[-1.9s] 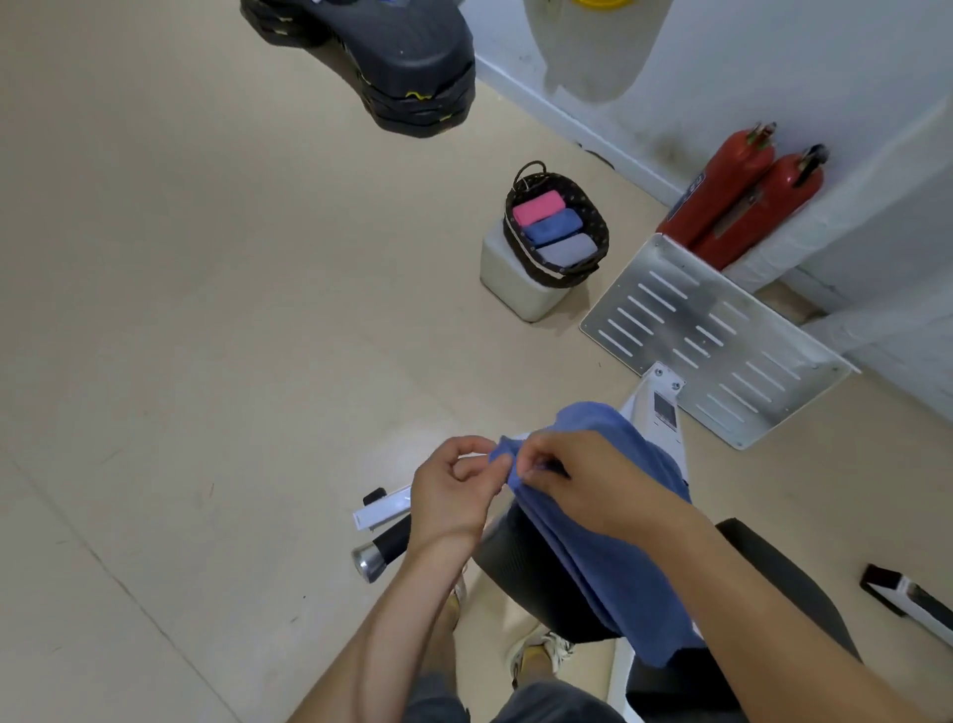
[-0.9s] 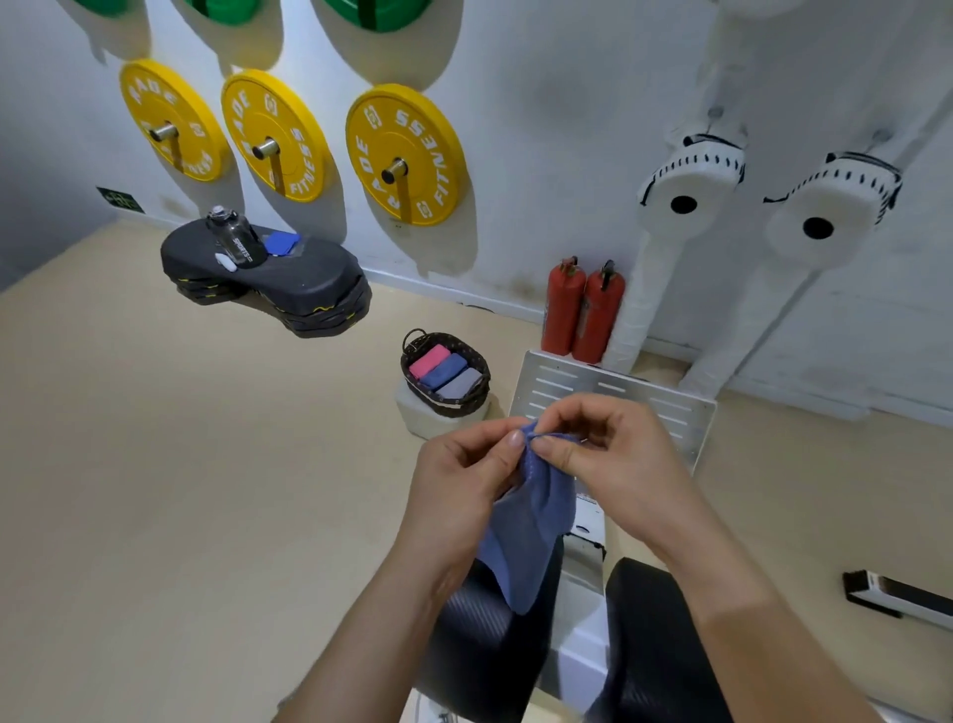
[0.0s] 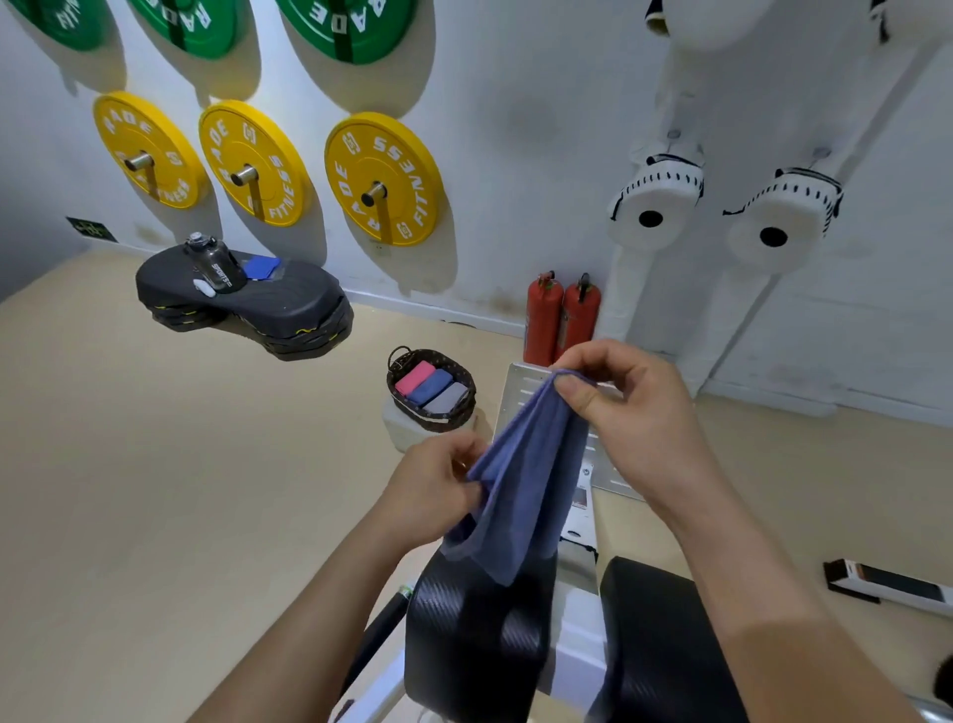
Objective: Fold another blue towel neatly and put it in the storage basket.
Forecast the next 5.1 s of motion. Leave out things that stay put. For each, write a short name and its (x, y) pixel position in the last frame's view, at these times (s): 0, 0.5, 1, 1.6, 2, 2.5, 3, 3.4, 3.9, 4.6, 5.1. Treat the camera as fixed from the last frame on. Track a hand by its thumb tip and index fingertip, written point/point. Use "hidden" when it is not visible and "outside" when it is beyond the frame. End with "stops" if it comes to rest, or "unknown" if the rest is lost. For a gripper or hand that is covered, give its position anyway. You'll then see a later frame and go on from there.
blue towel: (526, 480) (516, 452) (552, 415) (543, 540) (494, 598) (497, 611) (496, 605) (503, 603) (518, 599) (490, 563) (469, 589)
left hand: (467, 494)/(486, 485) (365, 425)/(372, 426) (434, 348)/(451, 342) (432, 542)/(437, 537) (389, 608)/(399, 604) (412, 639)/(424, 624) (605, 701)/(602, 702) (604, 709)/(601, 706) (618, 703)/(614, 700) (539, 628)/(540, 623) (429, 647)/(435, 635)
right hand: (556, 378)/(548, 372) (639, 347)/(636, 346) (690, 375)/(675, 369) (664, 608)/(654, 600) (625, 690)/(612, 685) (603, 721)/(601, 705) (620, 683)/(622, 671) (601, 603)/(596, 581) (614, 579)/(611, 538) (569, 493)/(549, 480) (468, 492)/(476, 502)

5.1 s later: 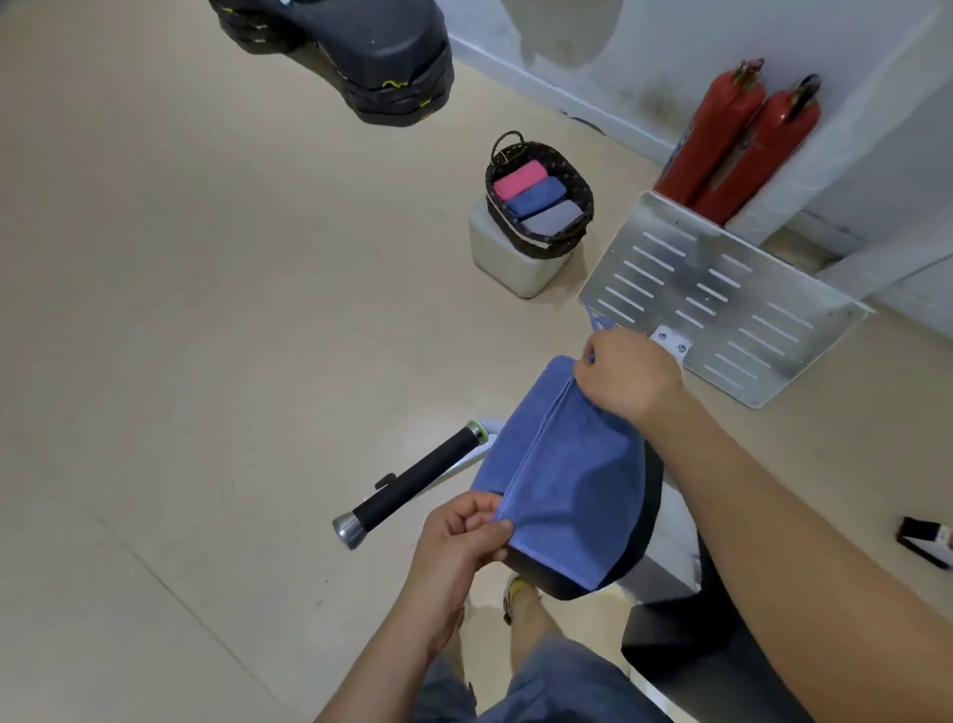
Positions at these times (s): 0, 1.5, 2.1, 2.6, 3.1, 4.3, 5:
blue towel: (569, 474) (631, 494) (909, 590) outside (896, 469) (701, 457) (602, 465)
left hand: (513, 530)/(521, 517) (600, 454)/(651, 398) outside outside (677, 459)/(654, 450) (599, 429)/(642, 435) (566, 543)/(619, 502)
right hand: (591, 353)/(594, 368) (653, 394)/(630, 415) outside/(887, 376) outside outside (812, 580)/(785, 539) (746, 510)/(738, 491)

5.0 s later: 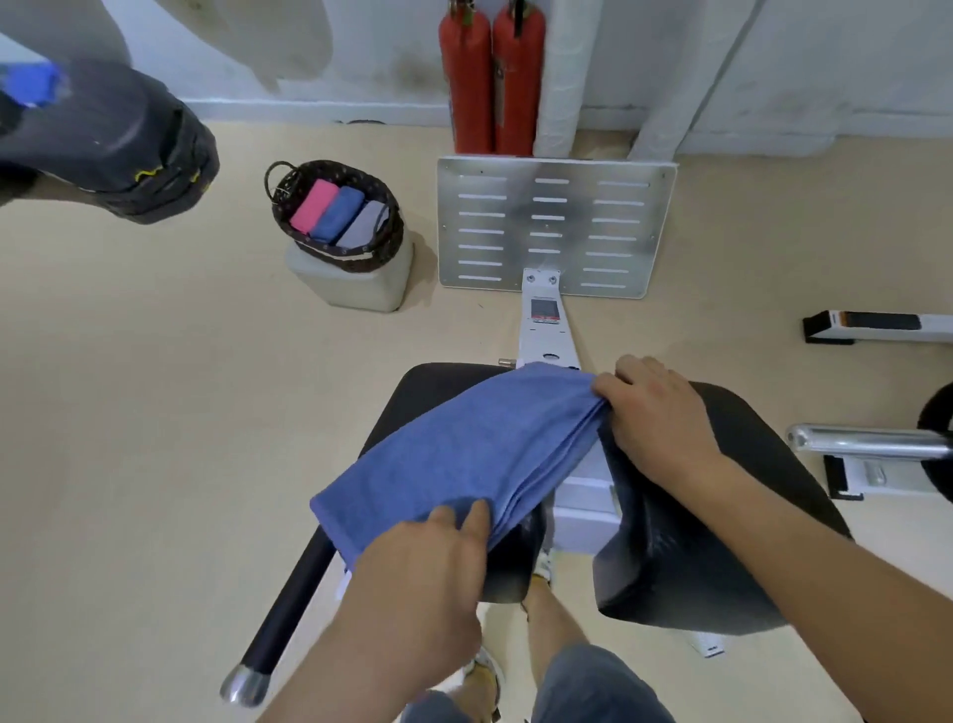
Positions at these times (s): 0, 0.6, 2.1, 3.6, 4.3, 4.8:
blue towel: (465, 455) (452, 519) (453, 468) (436, 512) (427, 550) (420, 538)
left hand: (445, 569)/(487, 488) (506, 701)/(477, 579) (439, 435)/(441, 401) (442, 641)/(459, 547) (385, 685)/(428, 683) (378, 465)/(376, 466)
right hand: (628, 414)/(611, 401) (521, 427)/(575, 384) (469, 441)/(489, 403) (493, 617)/(517, 603) (459, 714)/(436, 662) (483, 493)/(499, 533)

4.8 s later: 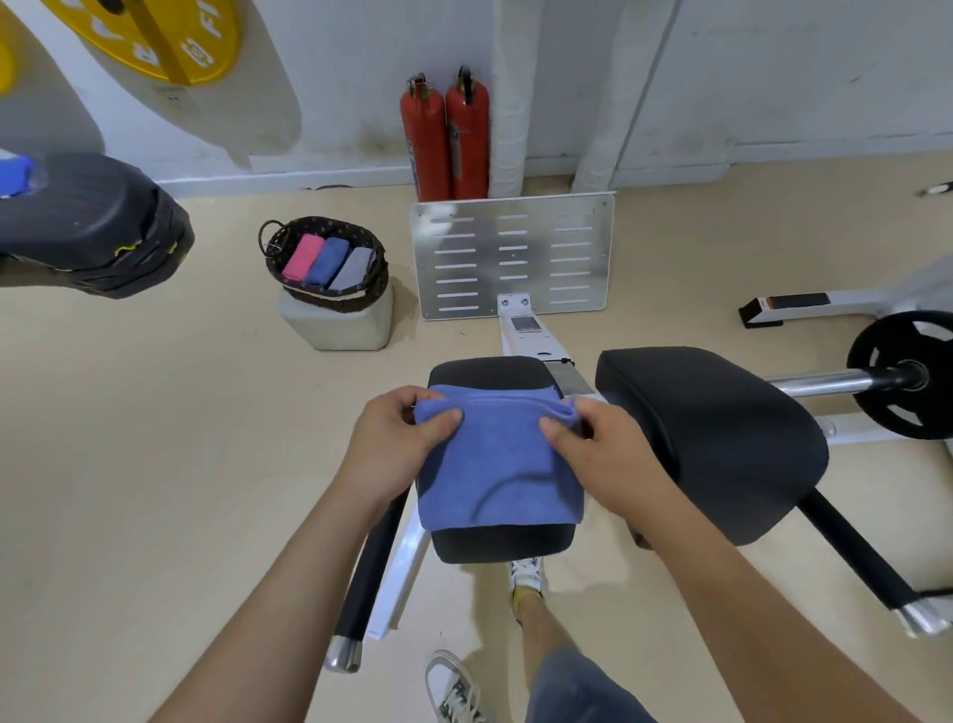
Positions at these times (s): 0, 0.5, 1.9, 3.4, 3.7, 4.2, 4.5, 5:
blue towel: (499, 459) (496, 450) (496, 449) (476, 410) (501, 432) (490, 412) (498, 416) (501, 414)
left hand: (454, 408)/(451, 411) (455, 387)/(453, 386) (453, 398)/(452, 399) (473, 436)/(490, 419) (477, 410)/(467, 384) (508, 497)/(500, 444) (487, 498)/(493, 446) (494, 486)/(490, 446)
right hand: (543, 413)/(562, 439) (536, 390)/(533, 393) (522, 409)/(523, 393) (481, 434)/(486, 402) (514, 457)/(523, 408) (517, 460)/(522, 400) (534, 510)/(519, 444) (541, 471)/(522, 445)

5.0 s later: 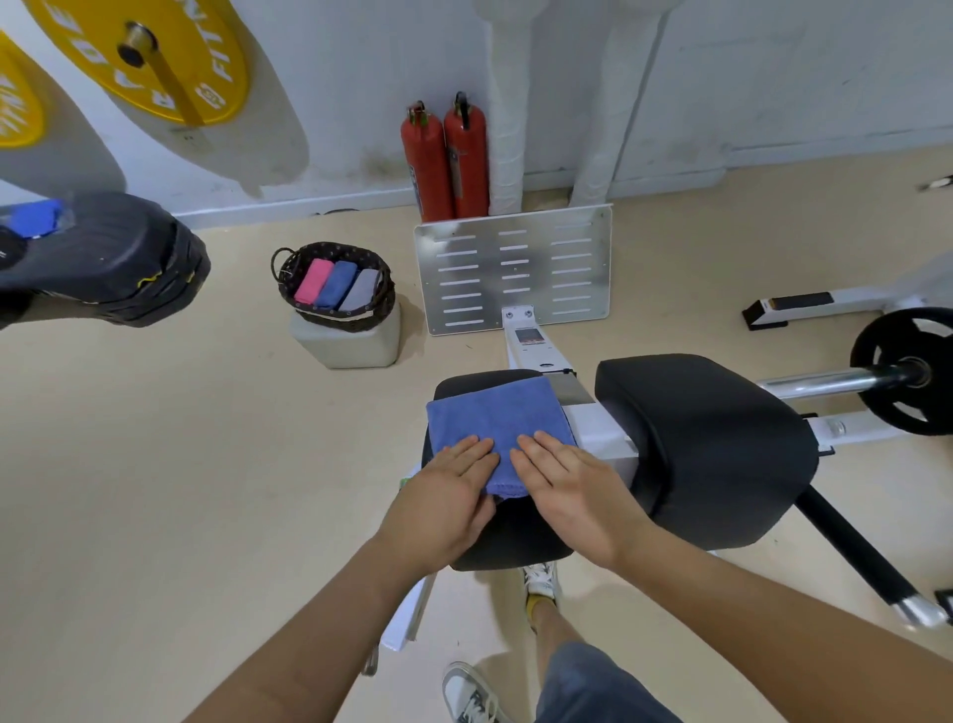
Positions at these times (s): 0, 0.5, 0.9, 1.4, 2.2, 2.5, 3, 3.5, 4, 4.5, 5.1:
blue towel: (500, 426) (500, 426) (507, 459) (508, 451) (508, 442) (507, 440) (490, 431) (494, 432) (510, 451) (151, 493) outside
left hand: (495, 495)/(492, 457) (483, 499)/(490, 471) (487, 516)/(501, 501) (472, 496)/(476, 465) (463, 415)/(456, 419) (462, 421)/(450, 427) (455, 489)/(481, 437) (501, 457)/(493, 435) (497, 457)/(464, 448) (160, 529)/(129, 512) outside
right hand: (539, 479)/(522, 455) (541, 493)/(521, 459) (551, 499)/(546, 517) (536, 447)/(527, 442) (534, 421)/(542, 416) (538, 425)/(532, 408) (542, 439)/(521, 409) (494, 414)/(488, 380) (526, 434)/(503, 406) (165, 440)/(159, 344) outside

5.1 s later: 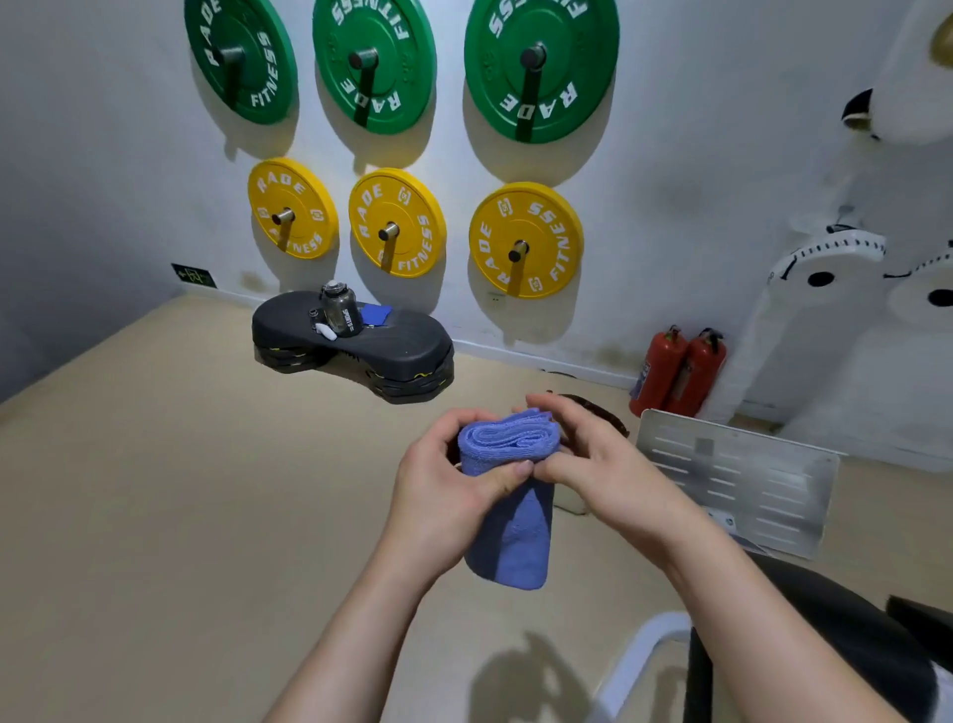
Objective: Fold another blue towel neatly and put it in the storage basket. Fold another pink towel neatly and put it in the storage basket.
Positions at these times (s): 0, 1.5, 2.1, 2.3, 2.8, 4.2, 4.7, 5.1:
blue towel: (514, 499) (560, 338) (571, 413) (573, 410) (574, 411) (561, 412) stops
left hand: (529, 468)/(507, 430) (552, 349)/(555, 331) (565, 425)/(569, 409) (566, 421)/(572, 405) (568, 426)/(582, 407) (561, 343)/(570, 339) (558, 355)/(564, 355) (661, 611)/(679, 640)
right hand: (534, 468)/(519, 394) (566, 349)/(564, 351) (575, 423)/(575, 422) (575, 418)/(575, 422) (571, 421)/(578, 408) (595, 353)/(597, 342) (604, 407)/(602, 388) outside

